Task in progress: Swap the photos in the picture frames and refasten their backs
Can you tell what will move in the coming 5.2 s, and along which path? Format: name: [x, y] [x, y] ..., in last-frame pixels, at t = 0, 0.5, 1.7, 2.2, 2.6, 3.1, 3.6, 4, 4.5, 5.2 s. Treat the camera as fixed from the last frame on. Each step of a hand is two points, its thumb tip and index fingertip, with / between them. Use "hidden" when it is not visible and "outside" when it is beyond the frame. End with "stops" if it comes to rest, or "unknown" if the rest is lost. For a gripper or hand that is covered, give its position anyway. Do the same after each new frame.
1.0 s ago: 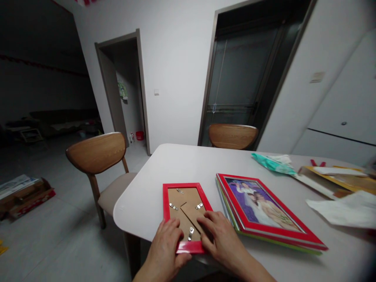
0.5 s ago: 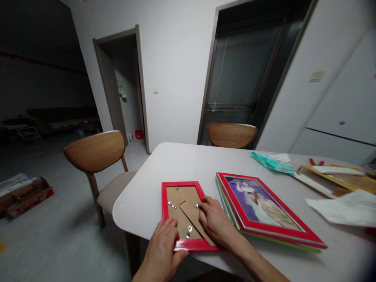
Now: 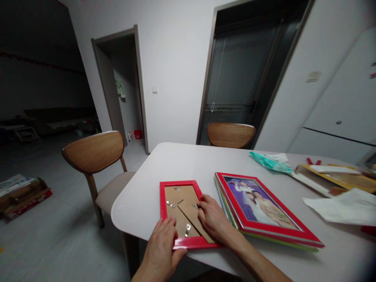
red picture frame (red-dress couple): [185, 211] [185, 214] [184, 216] [185, 218] [184, 218] [183, 213] [186, 208] [222, 201] [268, 197] [218, 183]
red picture frame (purple wedding photo): [258, 202] [258, 202] [258, 202] [258, 202] [258, 202] [258, 202] [258, 202] [258, 202] [258, 202] [215, 208]
lime green picture frame: [253, 236] [253, 236] [253, 236] [253, 236] [253, 236] [253, 236] [253, 236] [253, 236] [253, 236] [211, 212]
photo of couple in red dress and dark suit: hidden hidden hidden hidden hidden hidden hidden hidden [270, 194] [219, 181]
left hand: [181, 250]/[179, 235] [178, 255]/[177, 229] [179, 264]/[180, 243] [179, 263]/[180, 238] [178, 262]/[179, 241] [176, 257]/[177, 236] [181, 241]/[182, 232] [223, 224]/[193, 193] [255, 215]/[236, 191] [198, 205]/[191, 183]
right hand: [199, 208]/[196, 210] [191, 200]/[184, 196] [180, 189]/[179, 191] [172, 207]/[171, 215] [175, 212]/[172, 218] [191, 244]/[181, 249] [215, 207]/[209, 199] [225, 201]/[216, 187] [279, 190]/[273, 180] [234, 192]/[226, 183]

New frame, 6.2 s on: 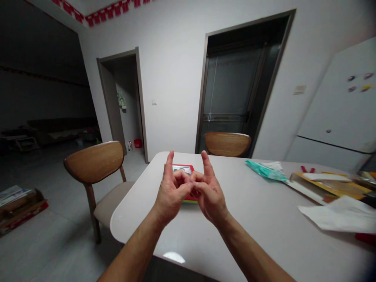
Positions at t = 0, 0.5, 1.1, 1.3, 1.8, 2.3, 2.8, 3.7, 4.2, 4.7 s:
red picture frame (red-dress couple): [184, 172] [184, 172] [184, 180] [185, 180] [208, 207] [193, 236] [186, 233] stops
brown backing board with stand: hidden hidden hidden hidden hidden [192, 237] [186, 234] stops
photo of couple in red dress and dark suit: [182, 170] [182, 170] [184, 177] [185, 177] hidden hidden hidden hidden hidden hidden
left hand: [195, 182]/[173, 152] [170, 171]/[178, 194] [173, 191]/[167, 183] [174, 197]/[169, 187] [188, 205]/[179, 187] [170, 230]/[165, 211] [167, 234]/[163, 213] stops
right hand: [192, 183]/[202, 153] [201, 171]/[199, 191] [197, 185]/[199, 192] [202, 186]/[201, 193] [222, 242]/[215, 216] unknown

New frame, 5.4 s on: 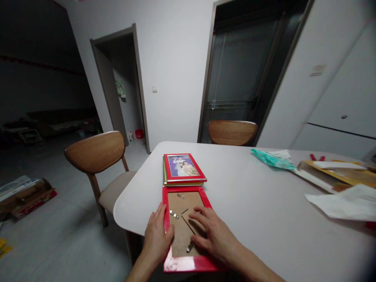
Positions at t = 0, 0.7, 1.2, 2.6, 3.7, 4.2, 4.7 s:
red picture frame (red-dress couple): [186, 223] [211, 232] [211, 232] [211, 232] [211, 224] [223, 226] [206, 222]
brown backing board with stand: [186, 222] [189, 219] [183, 225] [155, 218] [149, 218] stops
photo of couple in red dress and dark suit: hidden hidden [213, 231] [191, 219] [209, 223] [215, 221] [199, 211]
left hand: [170, 223]/[166, 204] [173, 208]/[164, 194] [167, 213]/[162, 201] [142, 205]/[141, 199] [197, 239]/[190, 214] [199, 216]/[192, 189] [230, 238]/[216, 199]
right hand: [193, 237]/[187, 222] [201, 214]/[195, 201] [208, 209]/[202, 200] [199, 210]/[192, 194] [224, 209]/[216, 203] [225, 203]/[215, 198] [222, 205]/[214, 194]

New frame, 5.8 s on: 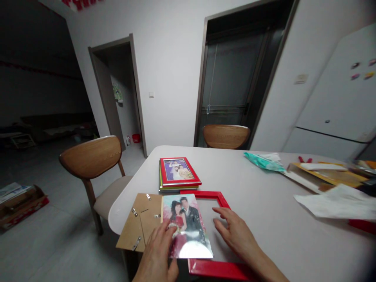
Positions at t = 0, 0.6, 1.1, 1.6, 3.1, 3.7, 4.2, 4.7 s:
red picture frame (red-dress couple): [213, 229] [213, 229] [213, 229] [225, 247] [205, 224] stops
brown backing board with stand: [143, 221] [143, 221] [143, 221] [143, 221] [143, 221] [146, 220] [151, 226] [205, 223]
photo of couple in red dress and dark suit: [186, 226] [177, 208] [182, 203] hidden [205, 224] [205, 224] [205, 224] hidden
left hand: [168, 258]/[176, 228] [166, 232]/[174, 214] [170, 218]/[173, 212] [209, 262]/[206, 232] [200, 277]/[202, 259] [134, 252]/[136, 223] [144, 252]/[143, 236] [200, 258]/[204, 248]
right hand: [216, 218]/[212, 209] [203, 215]/[196, 211] [200, 211]/[194, 216] unknown

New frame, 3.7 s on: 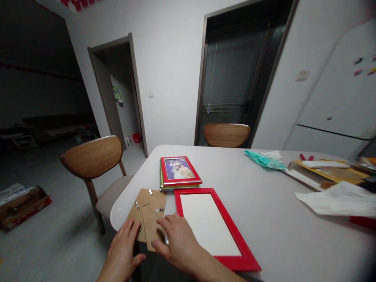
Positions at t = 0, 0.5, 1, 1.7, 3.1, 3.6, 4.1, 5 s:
red picture frame (red-dress couple): [206, 223] [206, 223] [206, 223] [198, 220] [199, 219] [196, 221] stops
brown backing board with stand: [147, 218] [153, 224] [206, 220] [198, 218] [198, 215] [196, 218] [196, 221] [195, 222]
left hand: [136, 250]/[138, 222] [146, 249]/[145, 234] [202, 255]/[205, 245] [205, 280]/[198, 249] [194, 273]/[194, 255] [193, 274]/[192, 257] [193, 278]/[191, 255] [191, 280]/[192, 256]
right hand: [157, 240]/[159, 223] [170, 241]/[163, 219] [233, 242]/[218, 224] [214, 235]/[205, 226] [212, 260]/[199, 248] [211, 263]/[200, 255] [181, 216]/[182, 224] [188, 193]/[190, 195]

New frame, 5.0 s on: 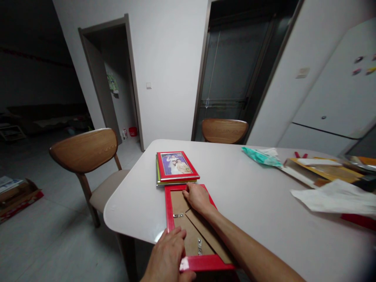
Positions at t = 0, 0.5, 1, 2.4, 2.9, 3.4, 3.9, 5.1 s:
red picture frame (red-dress couple): [193, 221] [197, 223] [218, 209] [256, 206] stops
red picture frame (purple wedding photo): [176, 164] [176, 164] [176, 164] [179, 169] [204, 187] [188, 230] [179, 223] [182, 223]
left hand: [188, 281]/[189, 256] [202, 264]/[203, 251] [219, 249]/[190, 206] [176, 193]/[176, 183] [195, 206]/[189, 188] [161, 225]/[156, 203] [160, 224]/[156, 205] [159, 222]/[160, 210]
right hand: [185, 191]/[187, 192] [217, 190]/[209, 188] [222, 206]/[211, 197] [195, 174]/[192, 171] [223, 190]/[225, 172] [166, 276]/[160, 263] [177, 237]/[168, 225] [199, 216]/[193, 214]

